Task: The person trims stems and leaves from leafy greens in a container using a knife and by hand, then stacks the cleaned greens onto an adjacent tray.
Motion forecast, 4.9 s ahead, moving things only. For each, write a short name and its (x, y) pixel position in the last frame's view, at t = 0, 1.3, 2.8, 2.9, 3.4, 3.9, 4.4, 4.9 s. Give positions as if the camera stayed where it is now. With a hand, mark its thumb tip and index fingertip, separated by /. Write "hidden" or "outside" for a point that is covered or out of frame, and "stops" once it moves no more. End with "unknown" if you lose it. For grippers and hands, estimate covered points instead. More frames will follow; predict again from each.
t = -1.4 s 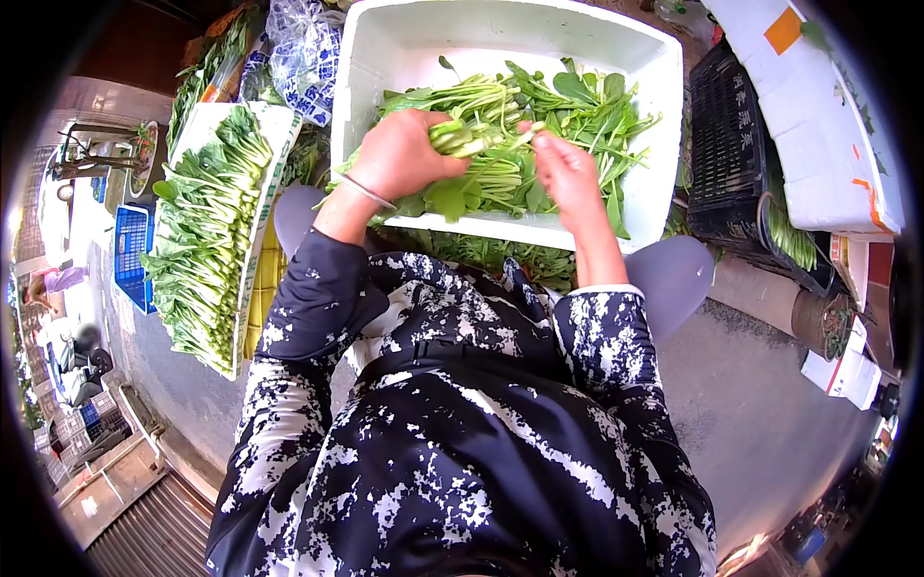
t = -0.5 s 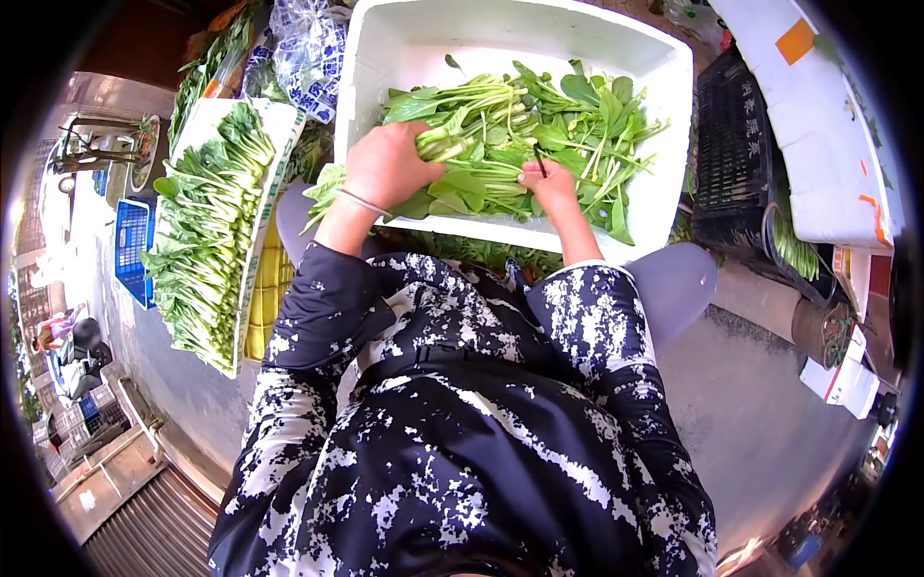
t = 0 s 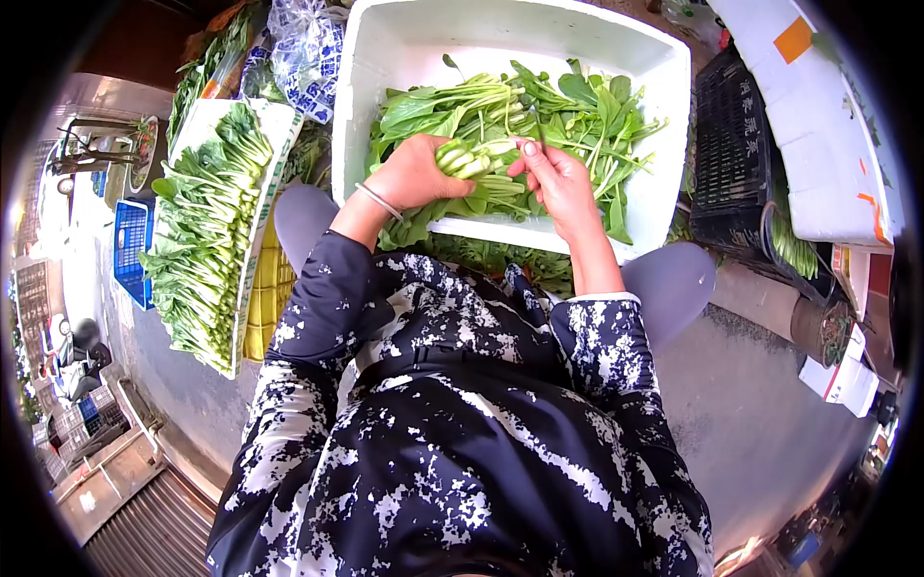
small knife with dark blade and orange handle: (539, 134) (676, 183) (552, 150) (560, 151) (512, 144) (533, 137) (642, 152) (521, 135)
large bunch of leafy greens: (430, 173) (395, 153) (427, 195) (430, 198) (431, 202) (428, 202) (418, 194) (421, 197)
long leafy green stalk: hidden (578, 172) (473, 170) (479, 170) hidden hidden hidden hidden
left hand: (470, 190)/(461, 167) (436, 159)/(423, 142) (471, 198)/(473, 158) (469, 198)/(468, 163) (468, 184)/(467, 154) (469, 185)/(471, 153) (453, 172)/(450, 143) (454, 194)/(463, 146)
right hand: (522, 150)/(513, 147) (652, 157)/(646, 168) (517, 160)/(512, 153) (521, 160)/(515, 150) (517, 152)/(509, 127) (535, 147)/(514, 139) (610, 133)/(610, 129) (498, 139)/(491, 128)

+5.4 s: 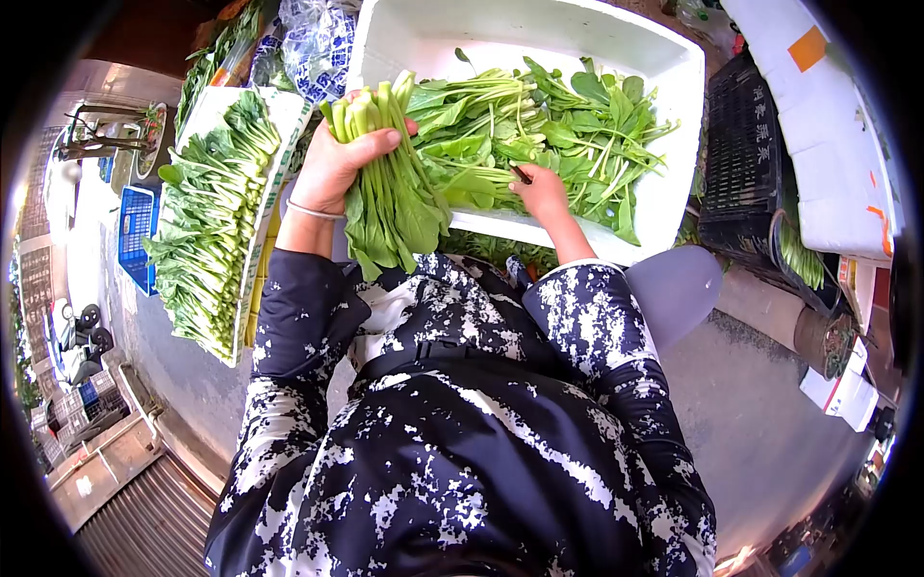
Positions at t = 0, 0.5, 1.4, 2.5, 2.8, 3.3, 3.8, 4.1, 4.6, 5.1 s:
small knife with dark blade and orange handle: (521, 175) (543, 134) (531, 146) (548, 123) (521, 181) (552, 149) (530, 147) (514, 146) hidden hidden
large bunch of leafy greens: (383, 173) (425, 189) (426, 195) (434, 197) (404, 194) (416, 195) (433, 203) (429, 203) (427, 207) (424, 192)
left hand: (397, 136)/(396, 106) (463, 181)/(462, 142) (456, 180)/(463, 147) (464, 192)/(473, 151) (431, 176)/(440, 123) (442, 187)/(460, 133) (464, 189)/(476, 152) (460, 190)/(470, 153) (457, 196)/(470, 155) (434, 163)/(447, 134)
right hand: (510, 185)/(516, 176) (513, 151)/(511, 147) (539, 146)/(512, 136) (521, 123)/(505, 124) (521, 191)/(520, 184) (518, 169)/(518, 151) (526, 155)/(513, 133) (517, 157)/(506, 132) (532, 149)/(522, 140) (552, 164)/(551, 169)

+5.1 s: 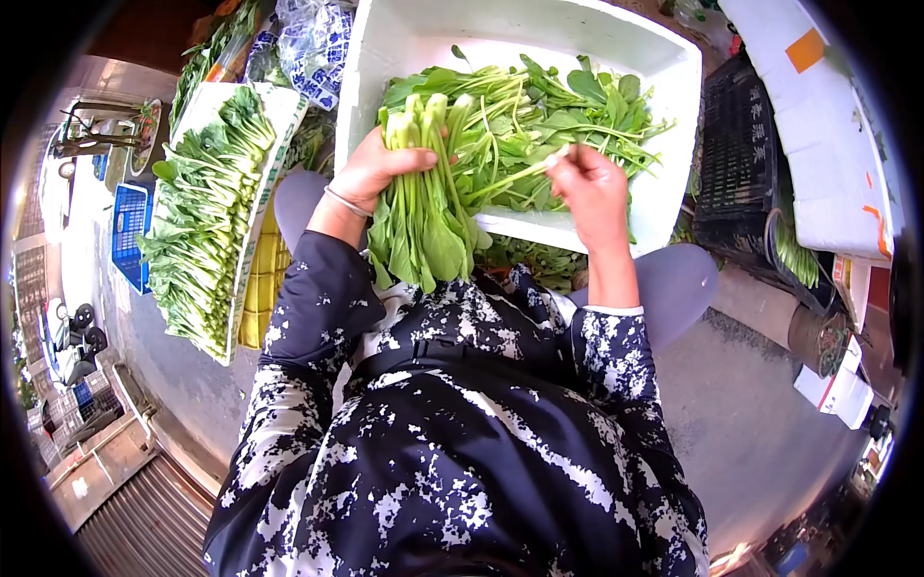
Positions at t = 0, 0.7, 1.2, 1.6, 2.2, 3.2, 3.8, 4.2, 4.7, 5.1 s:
small knife with dark blade and orange handle: hidden (516, 132) (570, 133) (589, 144) (531, 169) (556, 147) (585, 139) (606, 134) (578, 136) (553, 139)
large bunch of leafy greens: (422, 188) (418, 198) (426, 202) (435, 197) (448, 206) (434, 212) (431, 210) (425, 203) (460, 192) (471, 189)
left hand: (432, 158)/(445, 129) (434, 182)/(450, 151) (446, 188)/(462, 152) (451, 177)/(466, 131) (478, 192)/(483, 160) (462, 199)/(472, 165) (457, 196)/(471, 161) (442, 175)/(457, 141) (479, 155)/(480, 129) (497, 183)/(494, 137)
right hand: (550, 160)/(549, 166) (498, 145)/(494, 146) (535, 131)/(538, 121) (559, 144)/(565, 132) (536, 162)/(515, 142) (550, 160)/(549, 140) (577, 153)/(588, 142) (585, 129)/(573, 124) (502, 134)/(498, 118) (510, 136)/(517, 119)

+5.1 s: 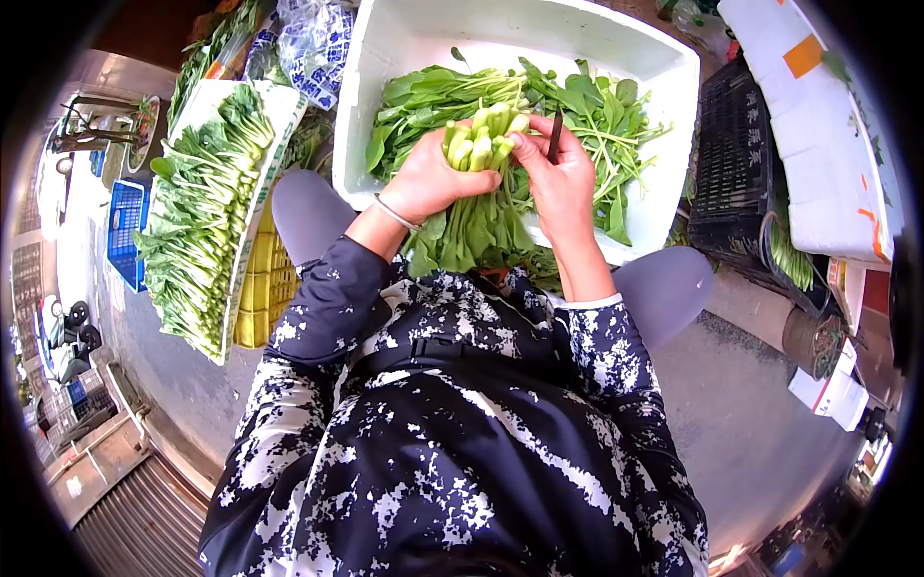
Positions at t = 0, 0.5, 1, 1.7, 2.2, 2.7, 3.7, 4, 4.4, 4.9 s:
small knife with dark blade and orange handle: (554, 141) (524, 131) (575, 118) (539, 183) (551, 207) (544, 206) (595, 148) (608, 133) (580, 106) (590, 107)
large bunch of leafy greens: (475, 189) (487, 213) (445, 206) (297, 118) (226, 97) (227, 108) (262, 88) stops
small bunch of leafy green stalks: hidden hidden hidden hidden hidden hidden hidden (481, 112) (512, 114) (542, 127)
left hand: (498, 184)/(495, 139) (509, 194)/(522, 171) (437, 159)/(478, 123) (263, 69)/(278, 43) (269, 129)/(274, 89) (262, 98)/(269, 91) (420, 100)/(419, 91) (502, 111)/(496, 106) (535, 111)/(522, 98) (570, 115)/(570, 121)
right hand: (513, 137)/(519, 121) (474, 161)/(499, 109) (538, 106)/(536, 91) (527, 179)/(504, 183) (538, 200)/(524, 205) (528, 202)/(518, 205) (597, 135)/(587, 136) (601, 137)/(605, 147) (586, 114)/(565, 115) (599, 113)/(574, 109)

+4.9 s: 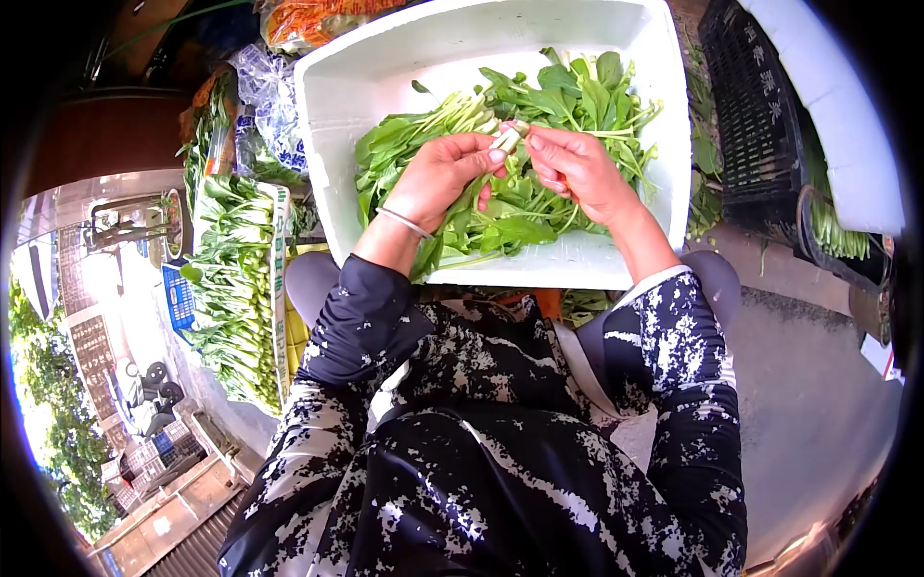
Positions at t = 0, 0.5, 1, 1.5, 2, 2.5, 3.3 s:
small knife with dark blade and orange handle: (525, 131) (536, 148) (523, 161) (516, 156) (509, 150) (500, 144) hidden
small bunch of leafy green stalks: (474, 180) (492, 202) (499, 227) (401, 137) (428, 157) (465, 196) (443, 135)
left hand: (501, 154)/(508, 158) (524, 172)/(513, 165) (526, 184)/(511, 170) (440, 105)/(427, 102) (464, 130)/(450, 117) (493, 153)/(498, 160) (474, 113)/(464, 97)
right hand: (534, 138)/(511, 139) (510, 168)/(507, 153) (509, 174)/(511, 172) (620, 86)/(646, 99) (542, 118)/(524, 117) (510, 154)/(496, 142) (548, 118)/(538, 118)

